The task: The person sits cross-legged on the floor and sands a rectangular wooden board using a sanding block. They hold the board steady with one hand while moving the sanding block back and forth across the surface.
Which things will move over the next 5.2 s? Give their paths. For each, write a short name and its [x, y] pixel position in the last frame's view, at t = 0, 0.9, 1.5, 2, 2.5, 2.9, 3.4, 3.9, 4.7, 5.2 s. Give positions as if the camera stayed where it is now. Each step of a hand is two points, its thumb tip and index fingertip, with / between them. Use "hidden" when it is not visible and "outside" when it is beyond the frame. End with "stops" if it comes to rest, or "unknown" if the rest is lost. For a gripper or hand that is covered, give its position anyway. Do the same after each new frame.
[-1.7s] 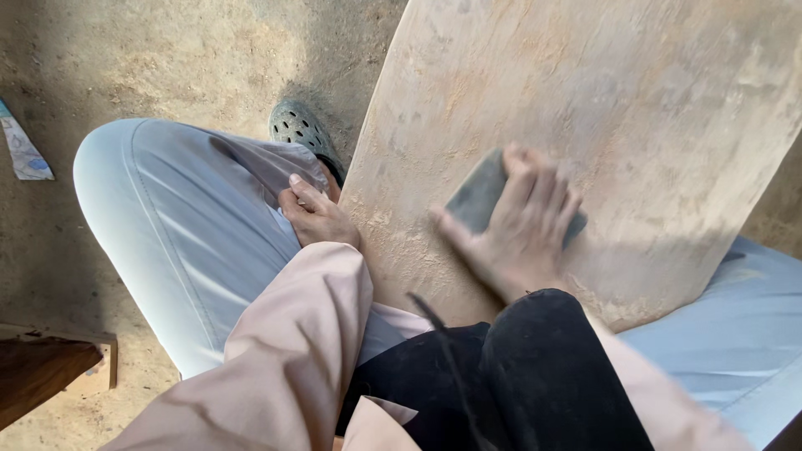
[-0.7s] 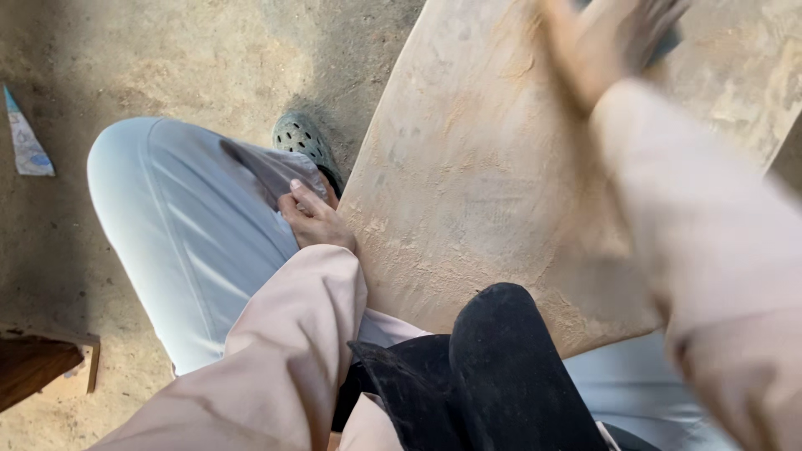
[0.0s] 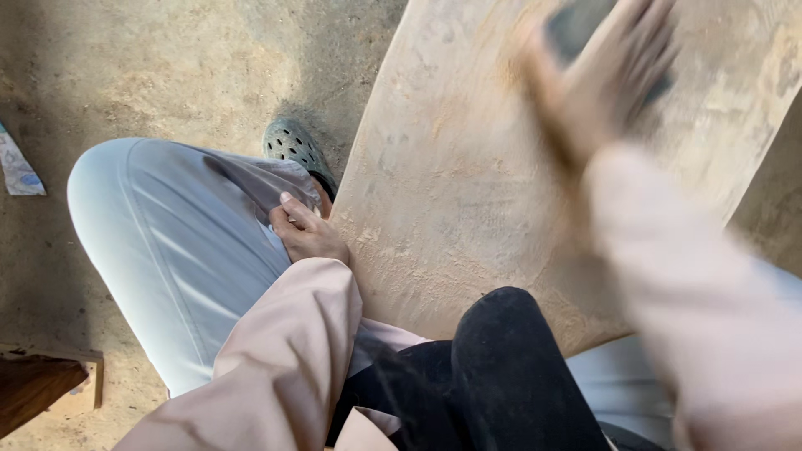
dark grey sanding block: [606, 50] [590, 182] [565, 192] [552, 146] [615, 31] [580, 56] [524, 151] [518, 147] [541, 221] [625, 153]
left hand: [286, 194]/[305, 213] [288, 191]/[309, 213] [289, 191]/[308, 213] [290, 192]/[310, 213] [288, 191]/[307, 212] [289, 192]/[307, 209] [296, 189]/[315, 205] [295, 184]/[313, 202] [292, 180]/[312, 202] [273, 184]/[294, 205]
right hand: [518, 72]/[619, 14] [524, 165]/[610, 128] [492, 170]/[584, 112] [477, 133]/[572, 78] [513, 48]/outside [495, 83]/[573, 27] [453, 146]/[526, 72] [443, 143]/[525, 63] [471, 205]/[556, 144] [562, 141]/[674, 114]

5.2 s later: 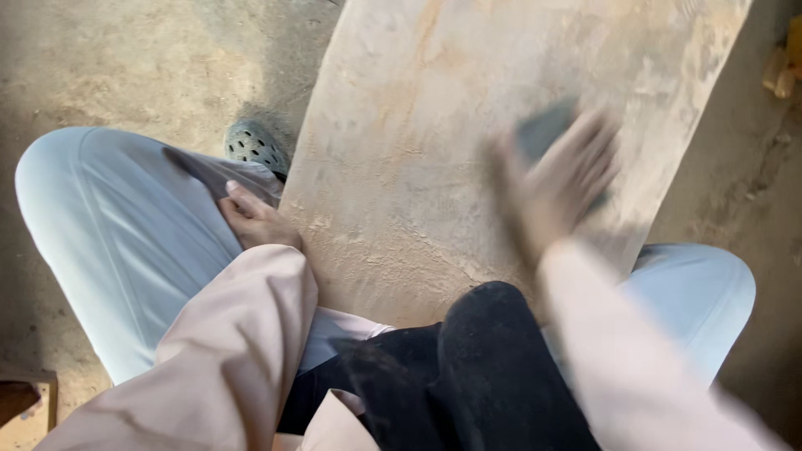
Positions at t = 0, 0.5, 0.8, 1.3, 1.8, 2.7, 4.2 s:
dark grey sanding block: [559, 150] [683, 37] [674, 57] [661, 84] [651, 107] [583, 267] [513, 227]
left hand: [234, 185]/[257, 206] [242, 180]/[262, 202] [244, 167]/[258, 185] [241, 138]/[260, 161] [266, 124]/[238, 105] [217, 167]/[148, 126] [178, 153]/[126, 146]
right hand: [503, 140]/[598, 116] [542, 17]/outside [511, 106]/[598, 44] unknown

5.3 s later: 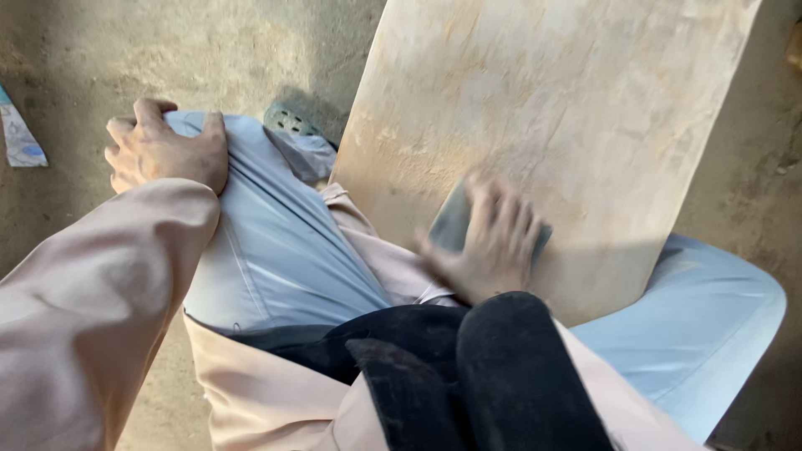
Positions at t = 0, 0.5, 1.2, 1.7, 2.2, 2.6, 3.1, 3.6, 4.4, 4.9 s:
dark grey sanding block: [486, 231] [527, 123] [494, 212] [526, 70] [575, 39] [494, 220] [513, 140] [530, 170] [554, 213] [603, 99]
right hand: [430, 222]/[486, 163] [464, 126]/[536, 69] [440, 200]/[499, 140] [453, 78]/[539, 7] [512, 39]/outside [438, 214]/[494, 152] [445, 135]/[520, 69] unknown

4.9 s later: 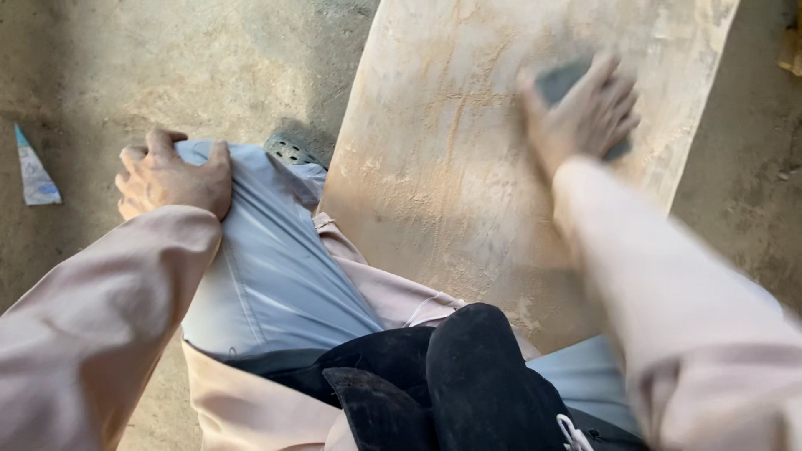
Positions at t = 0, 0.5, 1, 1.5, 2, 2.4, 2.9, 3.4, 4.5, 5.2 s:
dark grey sanding block: [581, 105] [600, 55] [549, 142] [489, 221] [512, 156] [600, 55] [535, 168] [527, 217] [604, 73] [610, 98]
right hand: [517, 94]/[611, 55] [536, 49]/[628, 10] [482, 138]/[565, 88] [433, 215]/[491, 160] [448, 157]/[514, 102] [534, 48]/[628, 8] [471, 176]/[529, 124] [462, 207]/[524, 154] [548, 43]/[651, 19] [550, 71]/[648, 52]

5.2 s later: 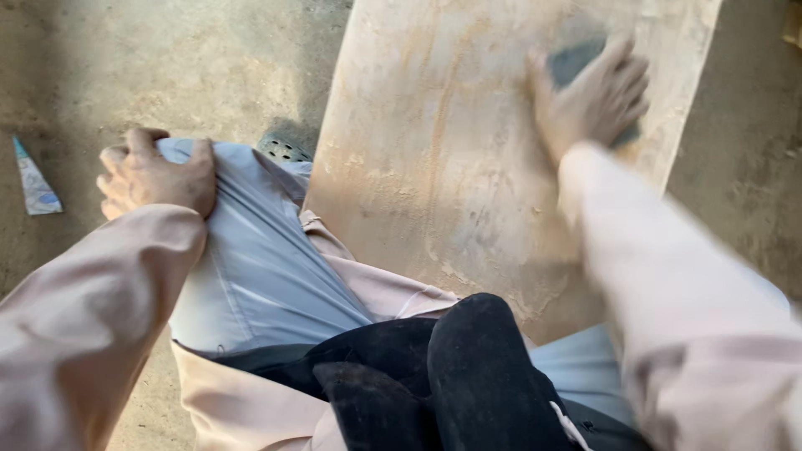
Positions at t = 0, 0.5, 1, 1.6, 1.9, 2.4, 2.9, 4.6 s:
dark grey sanding block: [591, 90] [656, 62] [612, 216] [611, 223] [658, 79] [601, 77] [536, 180] [600, 22]
left hand: [206, 147]/[161, 141] [219, 154]/[176, 146] [220, 148]/[178, 142] [217, 148]/[170, 144] [205, 150]/[156, 141] [204, 155]/[155, 148] stops
right hand: [529, 65]/[628, 41] [590, 37]/[698, 16] [555, 181]/[640, 171] [558, 181]/[638, 174] [598, 51]/[704, 36] [533, 71]/[623, 32] [467, 184]/[539, 119] [532, 11]/outside

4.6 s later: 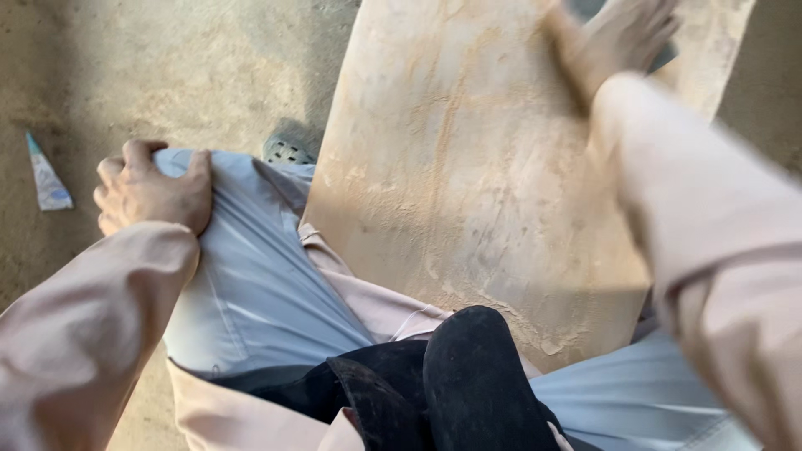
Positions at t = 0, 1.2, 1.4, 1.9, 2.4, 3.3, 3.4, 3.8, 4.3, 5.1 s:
dark grey sanding block: [619, 23] [693, 85] [715, 71] [740, 115] [703, 229] [741, 117] [674, 177] [695, 97] [601, 172] [646, 52]
left hand: [205, 158]/[160, 151] [213, 156]/[165, 148] [210, 154]/[162, 145] [215, 154]/[166, 147] [224, 156]/[179, 144] [221, 162]/[170, 153] [215, 157]/[162, 148] [237, 152]/[186, 141] [233, 157]/[182, 153] [226, 162]/[181, 154]
right hand: [546, 10]/outside [636, 55]/[745, 37] [661, 44]/[759, 24] [686, 77]/[791, 69] [648, 187]/[743, 189] [677, 85]/[781, 67] [610, 160]/[706, 128] [619, 76]/[732, 29] [539, 192]/[597, 134] [565, 63]/[655, 1]

